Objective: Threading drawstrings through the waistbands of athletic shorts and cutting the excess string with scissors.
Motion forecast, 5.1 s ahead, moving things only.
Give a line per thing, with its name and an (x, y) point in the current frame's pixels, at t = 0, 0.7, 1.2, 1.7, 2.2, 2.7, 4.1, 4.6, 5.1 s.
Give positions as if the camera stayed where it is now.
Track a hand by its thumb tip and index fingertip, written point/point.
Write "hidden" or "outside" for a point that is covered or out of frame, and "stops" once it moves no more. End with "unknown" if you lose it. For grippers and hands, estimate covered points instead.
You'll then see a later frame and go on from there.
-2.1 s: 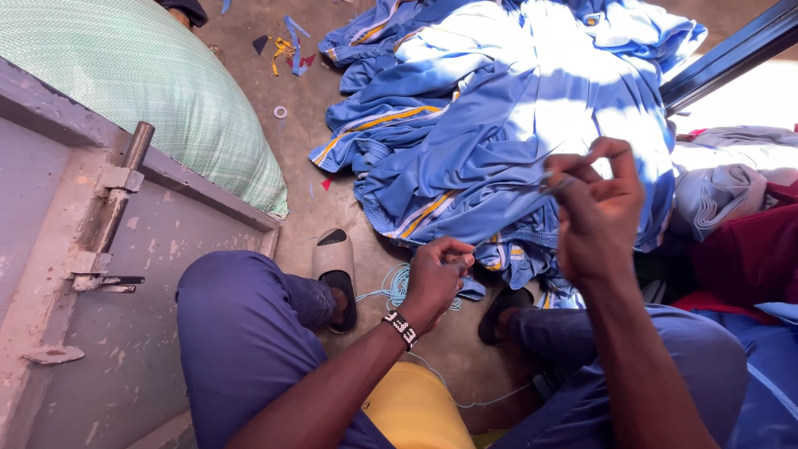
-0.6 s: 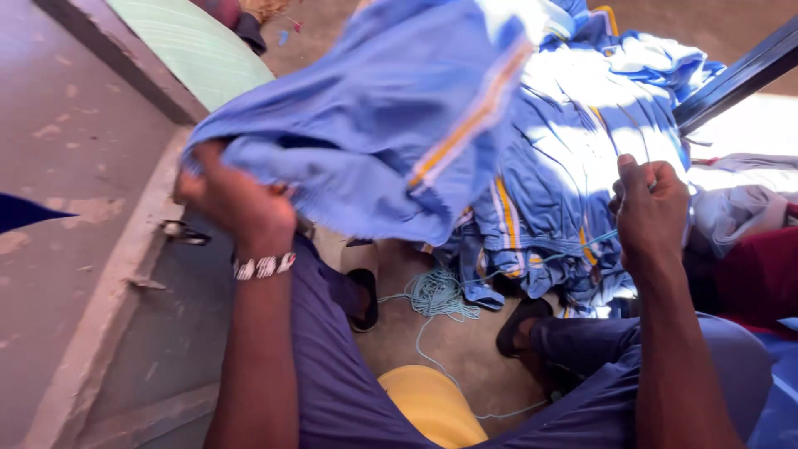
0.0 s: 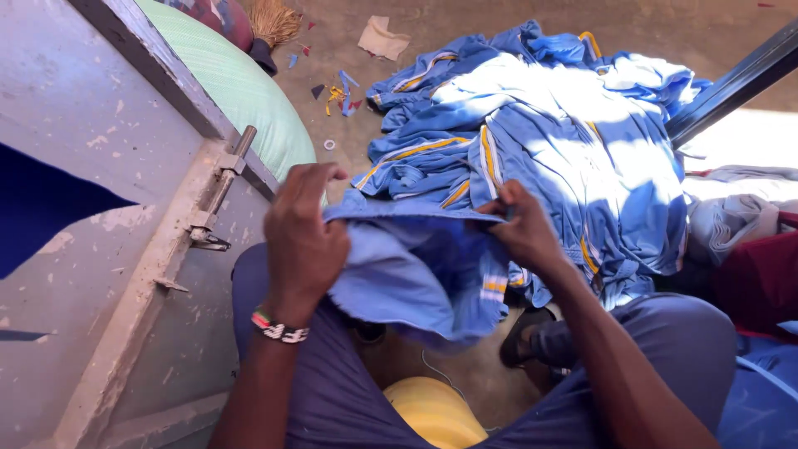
light blue athletic shorts with yellow and white stripes: (411, 264) (496, 250) (483, 227) (467, 220) (477, 241) (481, 231) (470, 233) (460, 241) (458, 221)
light blue drawstring cord: (430, 362) (429, 333) (435, 319) (426, 301) (440, 309) (435, 307) (431, 304) (430, 302) (430, 292)
thin metal threading needle: hidden hidden (544, 159) (501, 209) hidden hidden hidden hidden hidden
left hand: (337, 216)/(354, 190) (436, 231)/(461, 193) (483, 231)/(503, 201) (475, 225)/(494, 192) (494, 237)/(510, 212) (476, 220)/(474, 210) (450, 228)/(467, 218) (485, 223)/(479, 231) (429, 178)/(422, 203)
right hand: (490, 228)/(503, 206) (565, 215)/(606, 204) (527, 186)/(564, 190) (518, 199)/(552, 234) (487, 218)/(498, 215) (505, 181)/(501, 194) (509, 201)/(518, 202) (495, 204)/(504, 204) (528, 197)/(535, 215)

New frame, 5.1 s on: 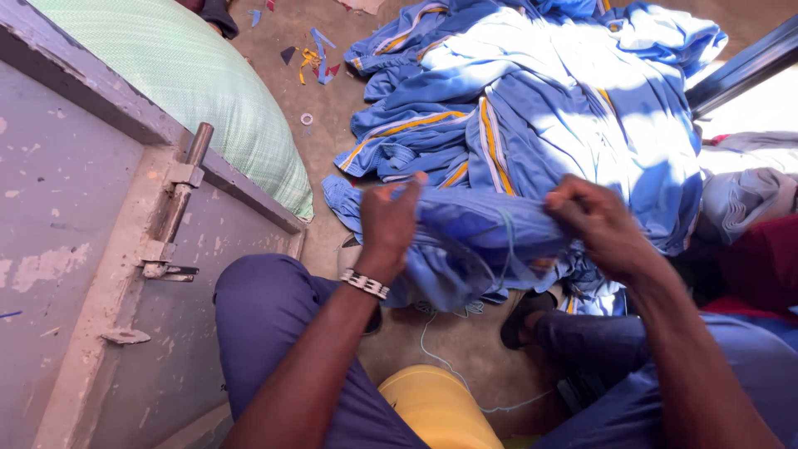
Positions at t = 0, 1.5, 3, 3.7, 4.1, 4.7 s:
light blue athletic shorts with yellow and white stripes: (468, 243) (486, 257) (481, 256) (475, 274) (498, 255) (487, 266)
light blue drawstring cord: (434, 312) (436, 308) (425, 307) (422, 325) (423, 321) (419, 329)
left hand: (426, 178)/(419, 207) (483, 214)/(478, 212) (488, 216)/(485, 211) (500, 226)/(496, 230) (482, 236)/(490, 232) (501, 222)/(488, 234)
right hand: (545, 198)/(552, 218) (484, 216)/(491, 207) (481, 203)/(484, 190) (485, 220)/(476, 211) (533, 198)/(552, 200) (555, 172)/(502, 210)

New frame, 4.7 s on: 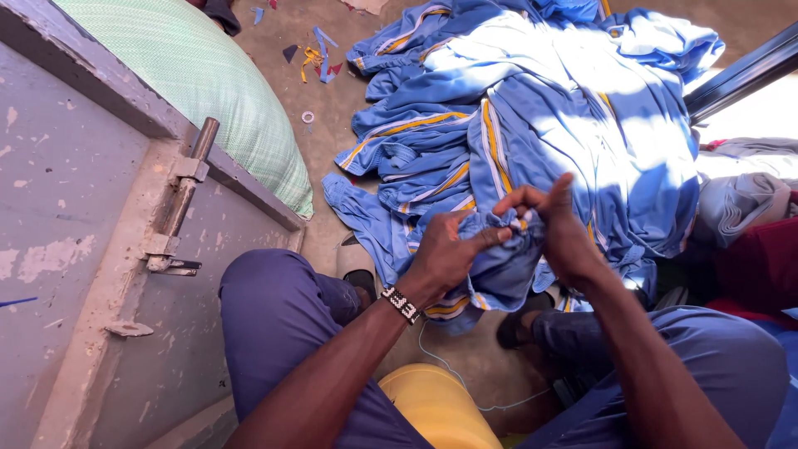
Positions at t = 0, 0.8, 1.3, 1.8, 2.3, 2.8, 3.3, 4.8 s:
light blue athletic shorts with yellow and white stripes: (489, 268) (500, 261) (494, 274) (486, 261) (487, 265) (498, 255) (494, 254) (511, 258)
light blue drawstring cord: (421, 331) (418, 356) (415, 373) (426, 342) (430, 327) (428, 325) (426, 328) (437, 332)
left hand: (503, 225)/(490, 236) (431, 244)/(449, 239) (528, 212)/(513, 223) (468, 224)/(480, 207) (493, 212)/(491, 206) (496, 218)/(504, 220) (503, 198)/(478, 230) (505, 202)/(502, 196)
right hand: (557, 175)/(504, 212) (621, 205)/(621, 201) (546, 213)/(576, 240) (521, 200)/(521, 200) (485, 223)/(485, 199) (541, 188)/(565, 198) (553, 182)/(498, 220) (546, 203)/(565, 196)

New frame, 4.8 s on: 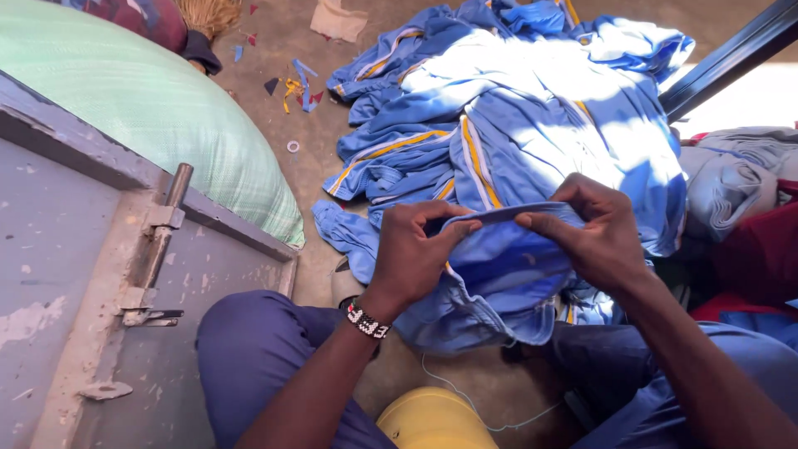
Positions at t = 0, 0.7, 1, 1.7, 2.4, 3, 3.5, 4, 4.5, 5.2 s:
light blue athletic shorts with yellow and white stripes: (493, 277) (494, 261) (480, 259) (481, 276) (478, 241) (486, 264) (500, 273) (477, 248) (474, 265) (489, 267)
light blue drawstring cord: (424, 359) (428, 333) (422, 334) (425, 347) (414, 334) (453, 396) (425, 365) (436, 331) (423, 335) (432, 337)
left hand: (480, 221)/(477, 216) (473, 222)/(486, 207) (466, 214)/(473, 200) (488, 215)/(488, 216) (470, 183)/(431, 224) (458, 248)/(404, 297) (497, 197)/(497, 200) (442, 218)/(455, 203) (485, 219)/(483, 217) (501, 225)/(499, 230)
right hand: (522, 219)/(541, 210) (533, 192)/(525, 194) (471, 209)/(478, 193) (499, 192)/(508, 201) (525, 167)/(529, 187) (607, 203)/(604, 199) (520, 212)/(555, 225) (505, 212)/(507, 201) (474, 219)/(470, 203) (508, 196)/(519, 210)

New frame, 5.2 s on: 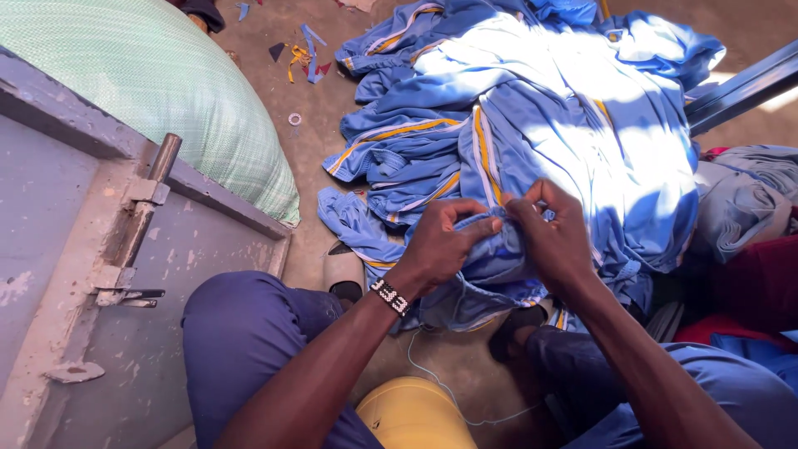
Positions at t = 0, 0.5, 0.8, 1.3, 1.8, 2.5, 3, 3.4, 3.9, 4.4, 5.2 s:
light blue athletic shorts with yellow and white stripes: (484, 268) (492, 261) (514, 237) (511, 242) (479, 240) (474, 247) (490, 258) (478, 257) (458, 273) (457, 269) (490, 245)
light blue drawstring cord: (418, 334) (409, 353) (424, 367) (443, 381) (401, 324) (406, 327) (410, 328) (403, 338) (433, 321) (411, 332) (627, 169)
thin metal threading needle: hidden hidden hidden hidden hidden hidden hidden (457, 205) hidden hidden (730, 127)
left hand: (501, 225)/(498, 230) (504, 216)/(492, 249) (494, 214)/(470, 241) (503, 232)/(441, 271) (488, 194)/(470, 227) (450, 222)/(466, 205) (498, 204)/(495, 213) (477, 198)/(479, 192) (453, 144)/(469, 153) (513, 182)/(496, 189) (488, 209)/(493, 222)
right hand: (512, 196)/(522, 211) (540, 204)/(534, 219) (632, 164)/(621, 173) (609, 185)/(607, 183) (529, 250)/(541, 157) (514, 193)/(521, 192) (552, 195)/(558, 189) (508, 207)/(507, 205) (469, 174)/(459, 186) (507, 178)/(493, 150) (715, 122)/(726, 117)

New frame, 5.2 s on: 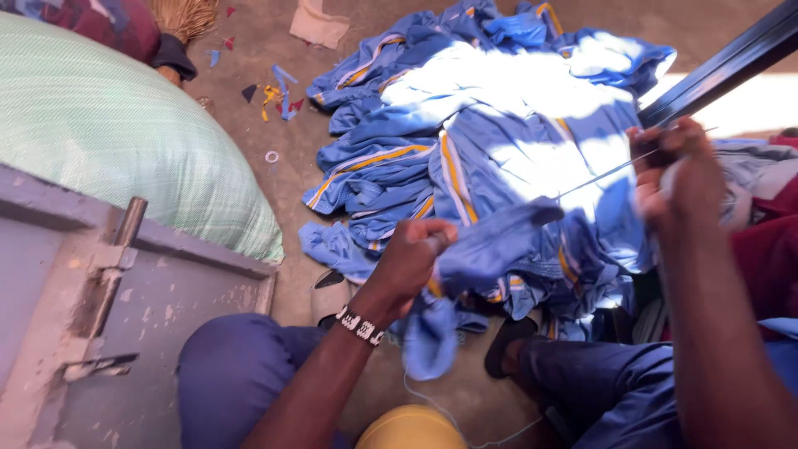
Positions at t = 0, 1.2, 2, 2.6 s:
light blue athletic shorts with yellow and white stripes: (468, 268) (445, 282) (472, 272) (459, 265)
light blue drawstring cord: (592, 182) (433, 291) (446, 289) (409, 252)
thin metal threading needle: (680, 137) hidden (561, 186) hidden
left hand: (462, 233)/(468, 246) (439, 245)/(441, 229) (436, 253)/(434, 247) (405, 203)/(403, 186)
right hand: (666, 134)/(675, 129) (485, 231)/(511, 222) (521, 218)/(554, 214) (523, 208)/(551, 210)

